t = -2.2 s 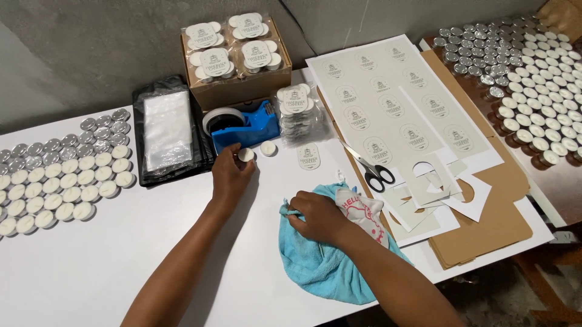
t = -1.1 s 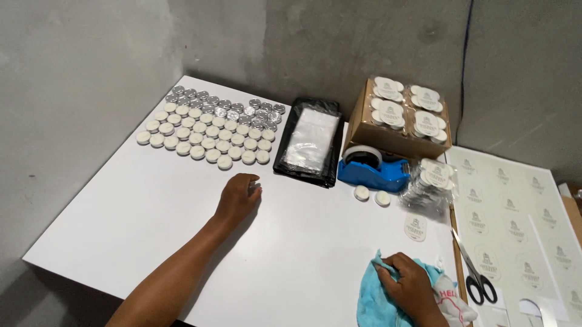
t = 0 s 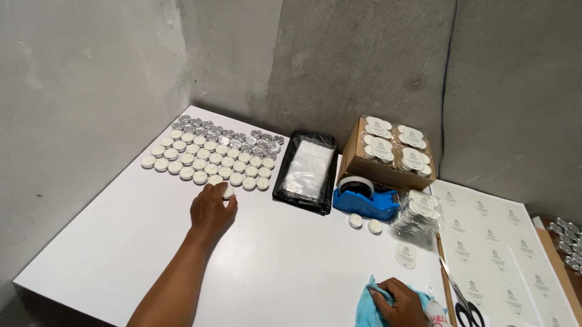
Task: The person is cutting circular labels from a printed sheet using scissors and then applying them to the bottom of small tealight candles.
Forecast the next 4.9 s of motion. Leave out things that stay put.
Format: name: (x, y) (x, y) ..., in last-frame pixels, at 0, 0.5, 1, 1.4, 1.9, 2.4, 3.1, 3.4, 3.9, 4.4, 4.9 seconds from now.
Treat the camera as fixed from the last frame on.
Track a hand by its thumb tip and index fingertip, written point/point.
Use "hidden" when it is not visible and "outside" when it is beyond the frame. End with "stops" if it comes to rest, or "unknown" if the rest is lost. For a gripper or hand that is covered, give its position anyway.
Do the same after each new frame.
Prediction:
white tealight candle: (227, 192) (241, 211) (286, 240) (309, 247) (315, 257) (316, 264) hidden hidden hidden (316, 264) (320, 261)
turquoise Hello Kitty cloth: (391, 309) outside outside (381, 325) (382, 321) (378, 318) (373, 316) stops
left hand: (232, 198)/(225, 186) (244, 220)/(241, 204) (289, 247)/(289, 232) (309, 256)/(311, 239) (313, 264)/(316, 250) (323, 270)/(322, 258) (324, 271)/(322, 262) (327, 275)/(324, 266) (330, 271)/(326, 263) (320, 266)/(320, 247) (321, 262)/(322, 248)
right hand: (373, 290)/(378, 294) (366, 292)/(368, 285) (339, 281)/(337, 268) (330, 271)/(329, 261) (338, 263)/(335, 249) (328, 272)/(325, 262) (325, 273)/(324, 260) (322, 276)/(323, 254) (323, 272)/(324, 256) (325, 274)/(326, 253) (329, 269)/(327, 258)

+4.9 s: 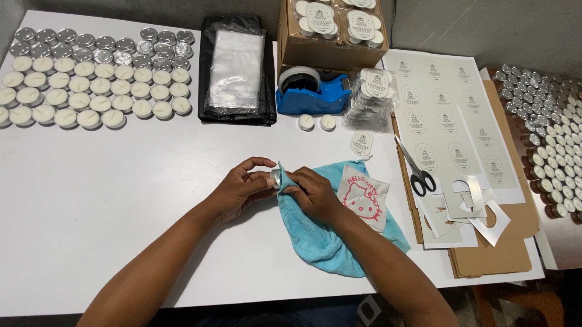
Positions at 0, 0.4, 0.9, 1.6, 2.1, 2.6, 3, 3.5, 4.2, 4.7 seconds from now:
white tealight candle: (276, 179) (276, 176) (277, 175) (310, 153) (330, 139) stops
turquoise Hello Kitty cloth: (338, 218) (338, 217) (342, 217) (368, 230) (379, 220) (378, 221) (371, 220) (357, 222) (359, 214) (358, 220)
left hand: (275, 182)/(274, 165) (277, 180)/(276, 166) (280, 183)/(279, 167) (313, 163)/(308, 142) (332, 148)/(327, 127) (312, 162)/(306, 141) (211, 163)/(204, 146) (128, 149)/(111, 139) (122, 129)/(99, 120) (126, 135)/(109, 125)
right hand: (286, 185)/(282, 174) (287, 184)/(283, 182) (290, 185)/(281, 174) (344, 201)/(350, 200) (372, 190)/(378, 189) (370, 189)/(378, 189) (364, 191)/(374, 188) (345, 198)/(354, 196) stops

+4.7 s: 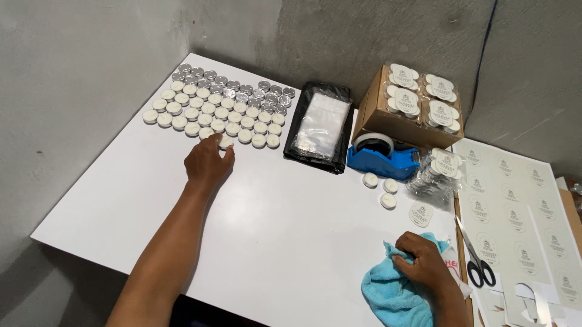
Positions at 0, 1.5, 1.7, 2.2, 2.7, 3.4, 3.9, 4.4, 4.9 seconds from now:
white tealight candle: (225, 142) (319, 206) (332, 215) (334, 223) hidden hidden hidden hidden (332, 224)
turquoise Hello Kitty cloth: (405, 284) (392, 280) (395, 279) (394, 275) stops
left hand: (229, 149)/(219, 138) (317, 215)/(318, 201) (332, 224)/(333, 211) (336, 229)/(334, 216) (329, 232)/(329, 219) (329, 233)/(329, 223) (329, 236)/(331, 225) (338, 224)/(337, 219) (334, 230)/(335, 220)
right hand: (395, 257)/(402, 258) (354, 227)/(350, 220) (358, 225)/(353, 215) (348, 231)/(347, 216) (344, 233)/(342, 222) (343, 234)/(342, 220) (337, 236)/(339, 215) (346, 230)/(343, 220) (341, 233)/(343, 212)

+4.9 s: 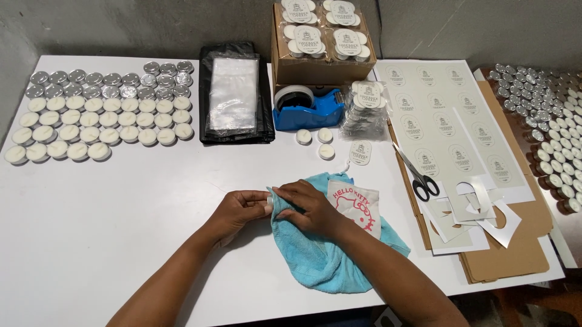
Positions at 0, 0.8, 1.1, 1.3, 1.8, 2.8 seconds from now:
white tealight candle: (269, 204) (275, 198) (282, 193) (289, 179) (314, 154) (313, 154)
turquoise Hello Kitty cloth: (336, 233) (341, 235) (360, 241) (369, 239) stops
left hand: (273, 209)/(274, 197) (276, 210)/(272, 192) (280, 206)/(277, 187) (285, 187)/(280, 170) (309, 161)/(300, 140) (232, 192)/(226, 187)
right hand: (278, 212)/(273, 189) (286, 209)/(284, 206) (311, 213)/(315, 213) (341, 205)/(348, 206) (350, 201)/(358, 203) (346, 201)/(355, 204)

